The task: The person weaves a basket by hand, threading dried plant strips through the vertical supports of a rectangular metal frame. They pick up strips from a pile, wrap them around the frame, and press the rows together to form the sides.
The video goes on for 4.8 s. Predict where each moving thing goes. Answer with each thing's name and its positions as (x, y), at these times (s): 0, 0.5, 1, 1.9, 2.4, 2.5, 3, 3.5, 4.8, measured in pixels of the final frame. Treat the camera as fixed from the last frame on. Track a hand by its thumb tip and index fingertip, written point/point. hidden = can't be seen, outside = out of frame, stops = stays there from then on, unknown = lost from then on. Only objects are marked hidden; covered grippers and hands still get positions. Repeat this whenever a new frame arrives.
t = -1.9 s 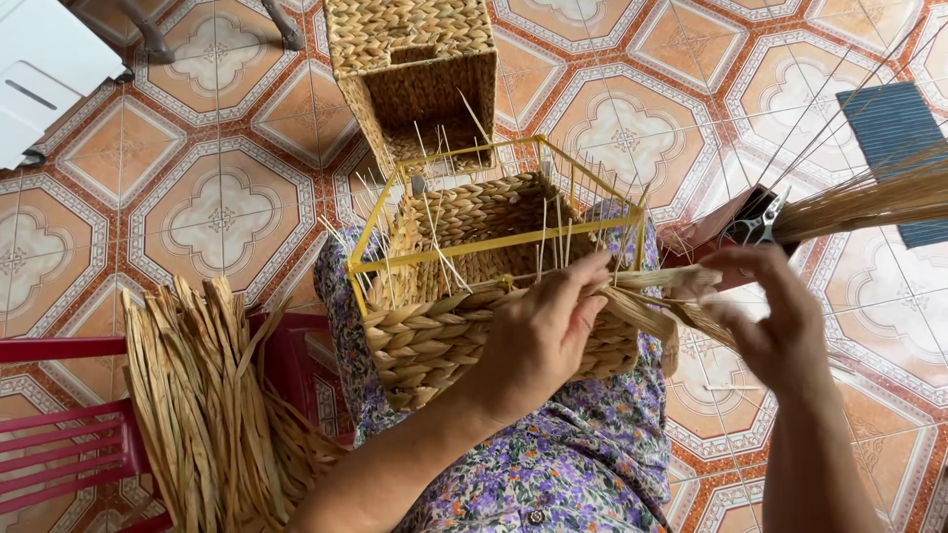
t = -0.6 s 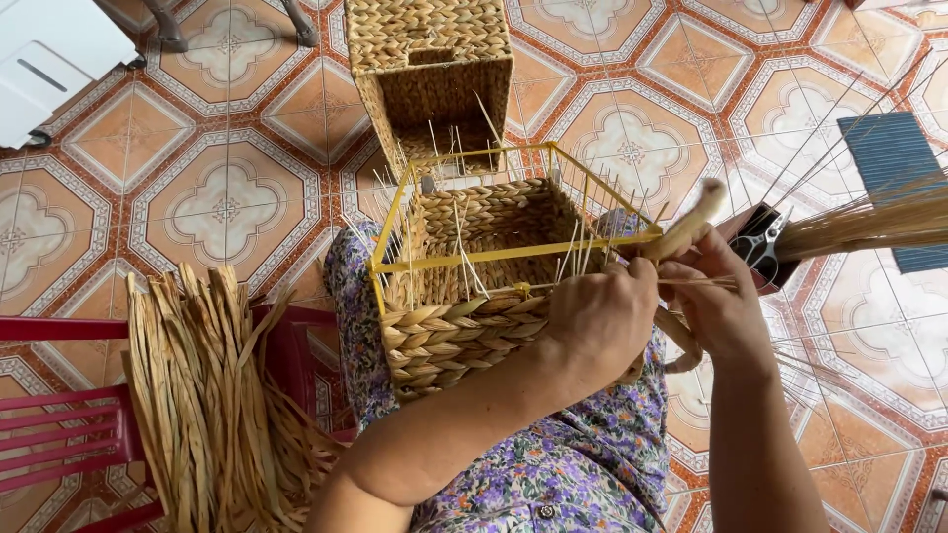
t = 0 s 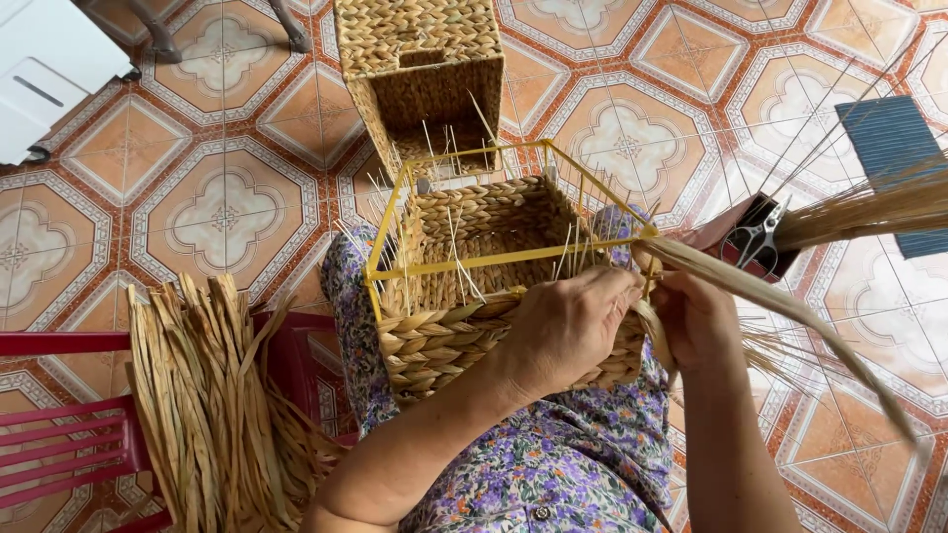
partly woven basket with yellow metal frame: (507, 274) (507, 278) (512, 280) (516, 280) (509, 284) (507, 282) (505, 279) (510, 274) (565, 224)
long tan dried plant strip: (800, 315) (674, 404) (669, 415) (620, 258) (664, 342) (665, 346) (665, 337) (668, 266) (540, 349)
pale greenish dried plant strip: (658, 338) (672, 256) (659, 283) (687, 266) (771, 303) (763, 313) (806, 314) (830, 323) (593, 263)
left hand: (635, 292)/(632, 284) (626, 302)/(636, 286) (626, 300)/(629, 281) (587, 318)/(599, 285) (649, 365)/(660, 347) (641, 327)/(653, 303) (629, 286)/(630, 268) (639, 279)/(634, 271) (391, 215)/(381, 190)
right hand: (669, 272)/(658, 250) (684, 264)/(663, 243) (672, 244)/(651, 248) (715, 239)/(700, 234) (827, 299)/(804, 304) (845, 323)/(815, 316) (691, 363)/(673, 352) (689, 241)/(689, 227) (706, 294)/(718, 279)

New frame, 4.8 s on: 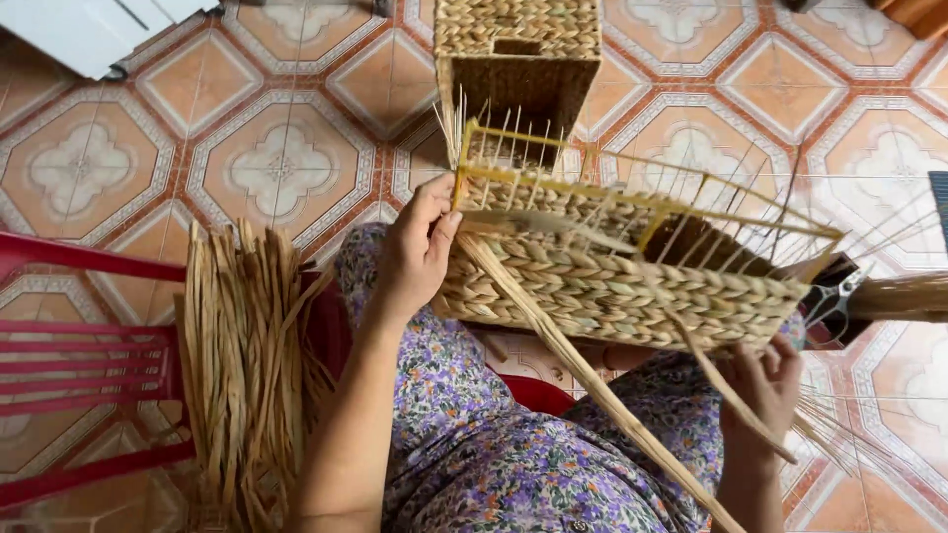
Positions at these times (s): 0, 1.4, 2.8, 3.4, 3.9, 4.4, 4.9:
partly woven basket with yellow metal frame: (630, 255) (584, 235) stops
long tan dried plant strip: (592, 385) (508, 357) (528, 362) (642, 369) (623, 179) (619, 173) (535, 235)
pale greenish dried plant strip: (667, 308) (520, 260) (610, 284) (488, 238) (582, 270) (511, 255) (549, 287)
left hand: (461, 217)/(455, 189) (428, 218)/(427, 212) (446, 198)/(446, 197) (476, 235)/(469, 232) (464, 216)/(453, 216) (453, 214)/(454, 205) (476, 217)/(484, 206)
right hand: (757, 351)/(771, 337) (454, 238)/(447, 222) (452, 257)/(470, 245) (497, 232)/(494, 204) (639, 245)/(641, 205) (493, 216)/(489, 208) (540, 245)/(556, 230)

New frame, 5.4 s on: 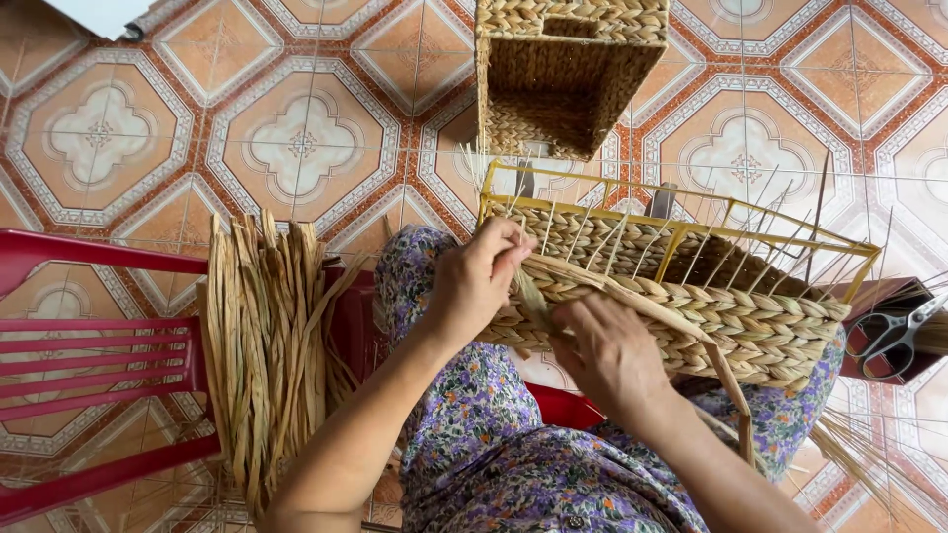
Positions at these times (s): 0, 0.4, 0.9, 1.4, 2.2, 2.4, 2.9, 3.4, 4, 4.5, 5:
long tan dried plant strip: (681, 323) (574, 266) (721, 392) (634, 339) (743, 222) (740, 265) (765, 326) (655, 292) (636, 293) (747, 341) (665, 342)
pale greenish dried plant strip: (539, 308) (702, 238) (721, 268) (620, 284) (580, 275) (735, 372) (639, 346) (659, 369) (640, 272) (716, 239) (649, 269)
left hand: (522, 244)/(517, 236) (542, 249)/(529, 252) (538, 239)/(540, 237) (552, 239)/(555, 243) (568, 251)/(552, 253) (551, 243)/(545, 242) (555, 244)/(567, 247) (569, 244)/(576, 244) (599, 284)/(597, 270) (570, 250)/(573, 243) (594, 269)/(607, 255)
right hand: (556, 336)/(564, 321) (589, 279)/(589, 266) (556, 279)/(555, 266) (634, 296)/(647, 288) (610, 287)/(610, 268) (591, 256)/(591, 235) (627, 277)/(640, 253) (662, 296)/(687, 294) (662, 293)/(662, 277) (618, 249)/(611, 247) (658, 292)/(676, 266)

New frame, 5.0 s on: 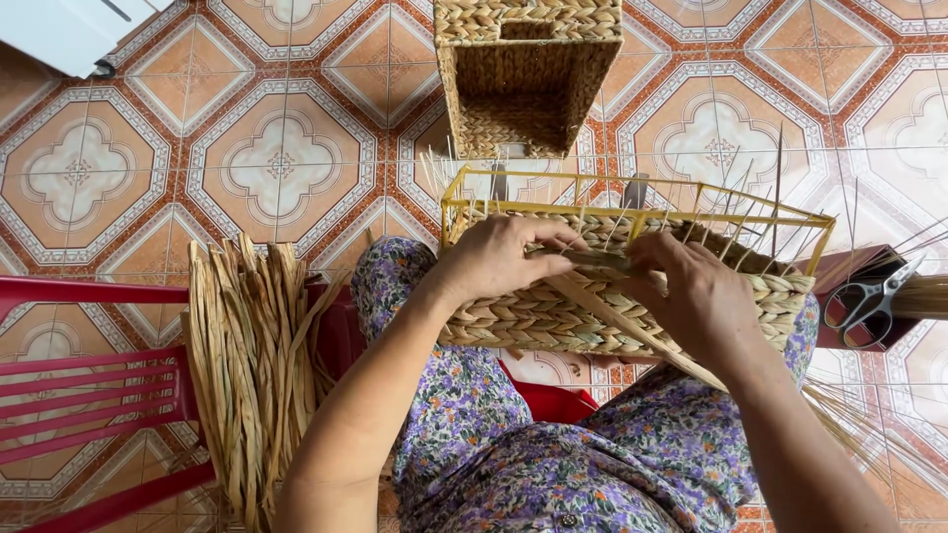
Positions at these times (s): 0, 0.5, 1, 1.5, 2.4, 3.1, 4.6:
long tan dried plant strip: (637, 330) (603, 311) (621, 268) (586, 257) (707, 201) (684, 291) (761, 323)
pale greenish dried plant strip: (615, 261) (626, 278) (635, 289) (716, 373) (630, 337) (640, 359) (759, 193)
left hand: (563, 265)/(575, 251) (541, 246)/(529, 243) (581, 290)/(586, 264) (567, 262)/(569, 255) (564, 250)/(567, 243) (578, 264)/(595, 257) (579, 258)/(571, 255)
right hand: (625, 282)/(640, 255) (622, 309)/(644, 293) (639, 269)/(649, 261) (599, 266)/(606, 267) (613, 273)/(600, 272) (723, 330)/(731, 316) (615, 269)/(622, 262)

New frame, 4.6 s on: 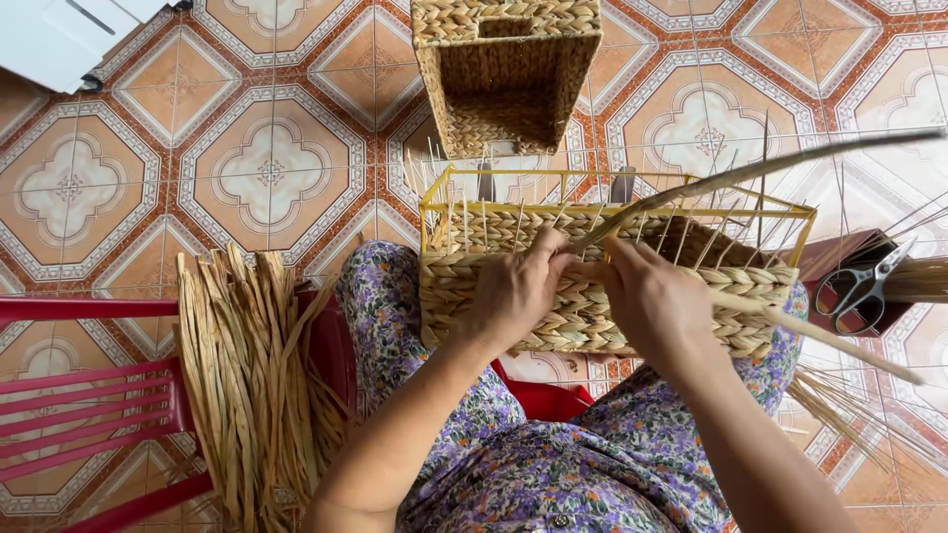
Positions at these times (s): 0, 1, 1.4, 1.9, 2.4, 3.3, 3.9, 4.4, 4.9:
long tan dried plant strip: (748, 308) (641, 309) (662, 277) (607, 162) (488, 155) (603, 220) (630, 246) (697, 285) (747, 277)
pale greenish dried plant strip: (741, 175) (668, 273) (707, 293) (769, 325) (744, 323) (684, 302) (665, 329) (641, 357) (641, 357)
left hand: (564, 252)/(555, 249) (561, 247)/(568, 241) (599, 295)/(600, 243) (595, 261)/(580, 263) (586, 247)/(593, 241) (427, 244)/(435, 231) (601, 261)/(575, 240) (540, 242)/(534, 238) (424, 269)/(419, 247)
right hand: (599, 261)/(606, 253) (667, 286)/(686, 280) (661, 290)/(676, 282) (621, 254)/(613, 232) (633, 219)/(631, 203) (692, 258)/(680, 255) (674, 266)/(661, 270) (750, 312)/(736, 308) (778, 305)/(760, 299)

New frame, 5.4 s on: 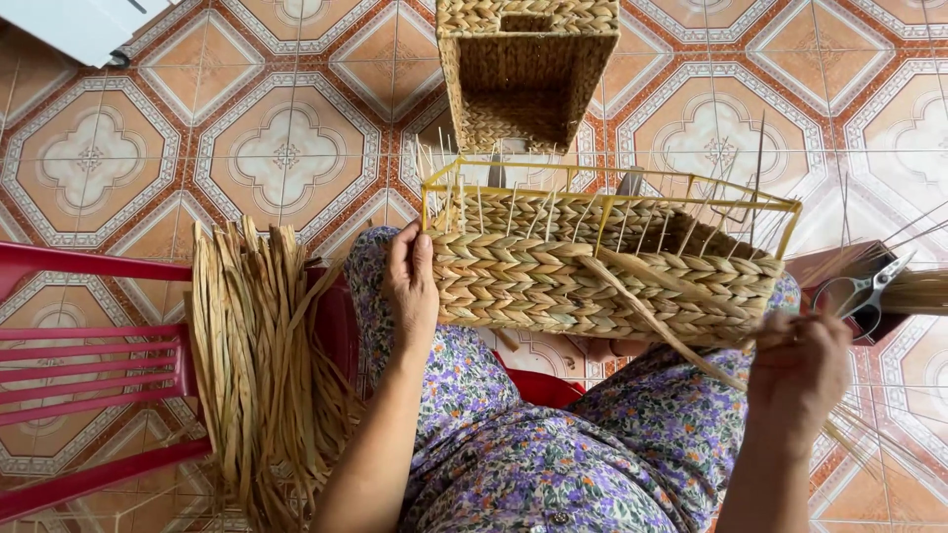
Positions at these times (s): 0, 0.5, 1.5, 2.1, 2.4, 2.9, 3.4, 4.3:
partly woven basket with yellow metal frame: (604, 255) (587, 268) stops
long tan dried plant strip: (711, 299) (737, 357) (716, 316) (719, 228) (733, 226) (718, 294) (655, 287) (684, 355)
pale greenish dried plant strip: (659, 329) (659, 329) (728, 299) (768, 356) (711, 332) (730, 328) (835, 258) (759, 293)
left hand: (423, 240)/(429, 226) (408, 254)/(411, 244) (585, 288)/(608, 271) (602, 271)/(599, 266) (612, 262)/(607, 263) (620, 267)/(622, 261) (636, 269)/(625, 267) (642, 280)/(646, 275)
right hand: (791, 322)/(784, 333) (779, 370)/(769, 363) (675, 329)/(682, 320) (616, 301)/(616, 285) (677, 312)/(688, 269) (695, 314)/(718, 309) (683, 308)/(683, 291) (714, 312)/(736, 303)

